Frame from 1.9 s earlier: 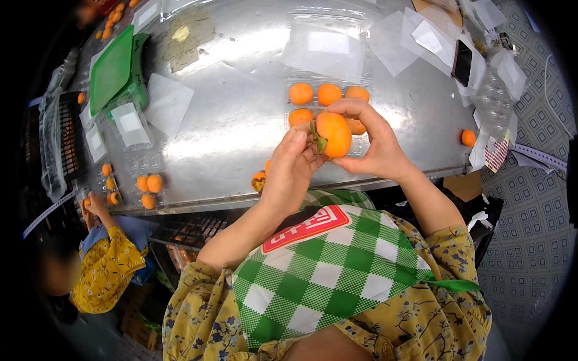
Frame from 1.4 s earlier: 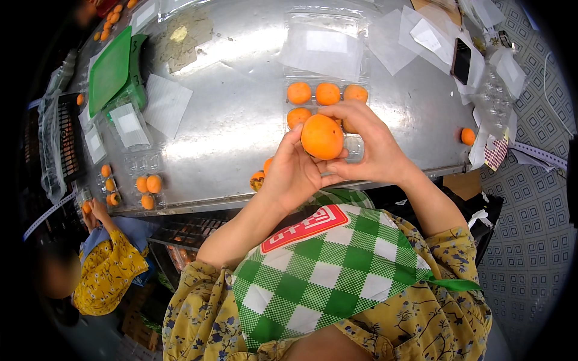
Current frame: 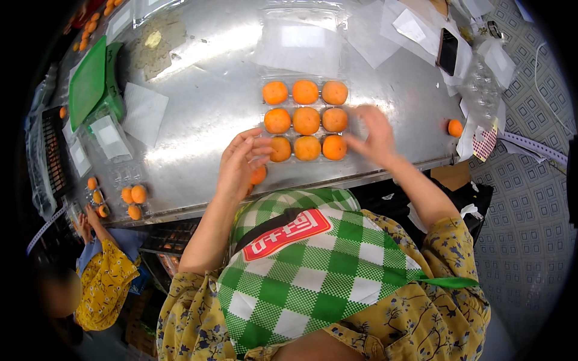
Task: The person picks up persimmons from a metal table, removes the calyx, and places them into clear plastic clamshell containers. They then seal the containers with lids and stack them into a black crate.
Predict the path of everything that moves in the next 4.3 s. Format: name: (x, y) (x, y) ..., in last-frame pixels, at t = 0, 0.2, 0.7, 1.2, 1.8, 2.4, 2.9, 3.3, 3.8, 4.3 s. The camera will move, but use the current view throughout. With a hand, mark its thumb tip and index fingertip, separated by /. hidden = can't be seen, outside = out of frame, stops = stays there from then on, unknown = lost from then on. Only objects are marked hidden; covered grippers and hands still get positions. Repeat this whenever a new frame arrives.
orange persimmon: (334, 147) (334, 147) (334, 147) (334, 147) (334, 147) (334, 147) (329, 124) (331, 113) stops
clear plastic clamshell container of persimmons: (304, 85) (304, 85) (304, 85) (306, 82) (304, 106) (306, 121) (299, 95) (298, 90) (296, 89) (295, 85)
translucent white liner sheet: (299, 47) (299, 47) (299, 45) (303, 40) (305, 78) (306, 120) (299, 88) (298, 82) stops
left hand: (248, 136)/(259, 130) (248, 112)/(253, 107) (290, 80)/(281, 59) (301, 78)/(291, 59) (270, 83)/(260, 58) (263, 134)/(261, 126) (258, 112)/(260, 108) (260, 111)/(259, 103) (260, 105)/(259, 100) (185, 49)/(163, 52)
right hand: (348, 135)/(352, 110) (348, 75)/(355, 57) (334, 51)/(327, 34) (341, 41)/(362, 29) (357, 80)/(360, 67) (353, 140)/(353, 125) (342, 110)/(346, 116) (343, 101)/(348, 105) (345, 138)/(348, 148) (328, 130)/(326, 133)

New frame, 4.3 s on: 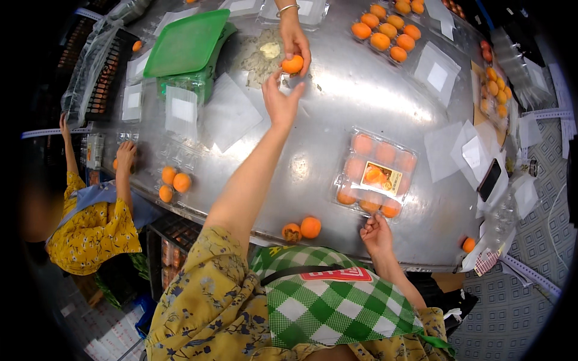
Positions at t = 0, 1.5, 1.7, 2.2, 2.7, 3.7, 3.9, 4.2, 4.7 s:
orange persimmon: (292, 64) (386, 240) (393, 248) (396, 256) (397, 254) (395, 253) (396, 253) (395, 249) (398, 253)
left hand: (304, 85)/(281, 72) (371, 243)/(380, 211) (375, 247)/(379, 210) (377, 249)/(388, 220) (373, 246)/(391, 222) (376, 254)/(382, 217) (377, 256)/(385, 215) (376, 255)/(384, 208) (375, 253)/(385, 210)
right hand: (377, 215)/(375, 216) (386, 224)/(379, 206) (386, 245)/(393, 215) (383, 250)/(394, 221) (385, 248)/(392, 221) (415, 231)/(412, 216) (429, 229)/(417, 225) (410, 236)/(412, 229) (388, 247)/(403, 228)

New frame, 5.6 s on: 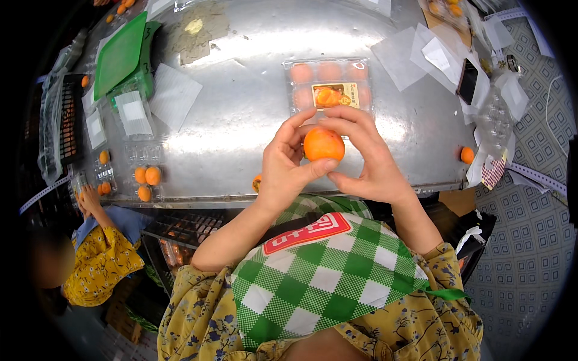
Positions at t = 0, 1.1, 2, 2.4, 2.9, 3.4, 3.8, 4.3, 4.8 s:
orange persimmon: (362, 123) (362, 123) (365, 120) (365, 120) (365, 123) (376, 112) (418, 181) (418, 202) (409, 182)
clear plastic clamshell container of persimmons: (331, 93) (331, 93) (334, 94) (338, 97) (338, 96) (348, 119) (392, 214) (355, 213) (357, 200)
orange persimmon: (323, 146) (276, 148) (279, 140) (292, 89) (306, 70) (275, 100) (262, 137) (279, 160) (245, 163)
translucent white liner sheet: (331, 88) (331, 88) (332, 89) (335, 90) (335, 90) (334, 110) (372, 190) (349, 204) (348, 188)
left hand: (337, 162)/(315, 111) (270, 132)/(279, 119) (277, 114)/(289, 115) (304, 66)/(309, 68) (331, 56)/(323, 60) (301, 83)/(300, 93) (292, 123)/(308, 122) (301, 149)/(314, 148) (252, 175)/(246, 154)
right hand: (336, 167)/(328, 125) (342, 150)/(341, 153) (334, 142)/(331, 147) (322, 140)/(320, 144) (343, 142)/(343, 145) (361, 130)/(365, 133) (383, 202)/(385, 186) (405, 228)/(396, 208) (399, 207)/(392, 192)

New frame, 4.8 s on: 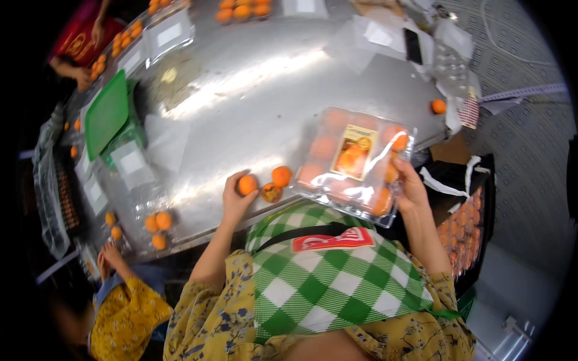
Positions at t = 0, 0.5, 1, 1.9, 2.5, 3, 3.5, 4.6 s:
orange persimmon: (395, 139) (375, 107) (264, 58) (248, 71) (264, 74) (265, 81) (256, 81) (251, 86)
clear plastic clamshell container of persimmons: (356, 164) (339, 150) (254, 122) (251, 134) (267, 130) (268, 132) (260, 139) (255, 146)
translucent white liner sheet: (345, 160) (324, 146) hidden hidden hidden hidden hidden hidden
left hand: (257, 192)/(246, 174) (284, 136)/(277, 116) (272, 139)/(316, 140) (264, 156)/(303, 153) (275, 149)/(319, 144) (271, 151)/(313, 146) (256, 161)/(306, 166) (262, 175)/(306, 179)
right hand: (395, 160)/(384, 154) (378, 135)/(365, 128) (306, 18)/(283, 26) (269, 54)/(261, 65) (283, 64)/(275, 75) (281, 73)/(277, 84) (277, 68)/(270, 79) (276, 75)/(273, 83)

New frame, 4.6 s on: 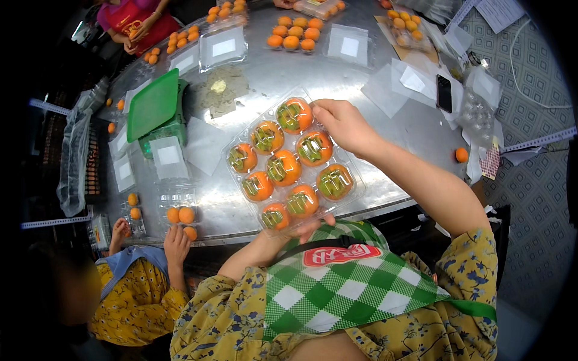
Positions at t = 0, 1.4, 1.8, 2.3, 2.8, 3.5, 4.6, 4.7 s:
orange persimmon: (294, 116) (334, 145) (330, 113) (517, 284) (443, 338) (429, 306) hidden hidden
clear plastic clamshell container of persimmons: (289, 168) (294, 184) (301, 164) (477, 298) (442, 344) (431, 312) hidden hidden
left hand: (290, 194)/(328, 206) (279, 172)/(332, 181) (286, 162)/(325, 152) (451, 284)/(464, 214) (431, 306)/(443, 265) (411, 299)/(419, 272) (274, 222)/(265, 198) (273, 220)/(268, 194)
right hand: (317, 110)/(313, 117) (356, 136)/(337, 122) (376, 167)/(371, 140) (482, 330)/(489, 302) (438, 360)/(451, 344) (427, 326)/(441, 311) (448, 252)/(451, 233) (427, 239)/(425, 219)

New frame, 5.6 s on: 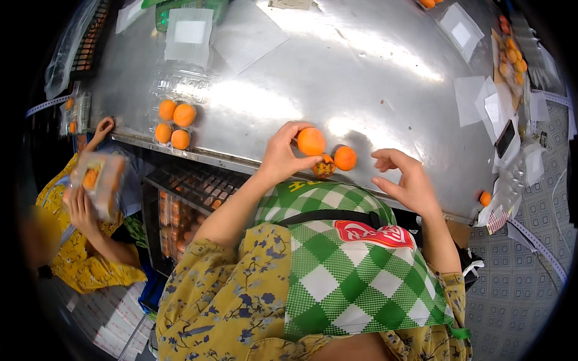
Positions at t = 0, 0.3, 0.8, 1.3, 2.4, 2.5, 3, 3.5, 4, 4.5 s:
orange persimmon: (311, 142) (342, 140) (357, 146) (362, 147) (345, 125) (327, 127) (313, 154) (338, 164) (345, 176) (347, 190)
orange persimmon: (345, 158) (345, 158) (345, 158) (345, 158) (345, 158) (345, 158) (345, 157) (379, 149) (367, 158) (366, 157)
left hand: (318, 157)/(315, 127) (349, 160)/(343, 122) (360, 163)/(360, 124) (362, 163)/(362, 127) (353, 142)/(343, 107) (337, 142)/(327, 108) (318, 151)/(323, 138) (358, 176)/(357, 123) (369, 177)/(366, 135) (336, 126)/(378, 153)
right hand: (377, 180)/(378, 154) (360, 161)/(362, 128) (363, 166)/(366, 130) (365, 164)/(369, 132) (368, 177)/(387, 146) (380, 168)/(394, 139) (346, 169)/(346, 140) (374, 167)/(380, 121) (392, 166)/(398, 123) (374, 186)/(372, 129)

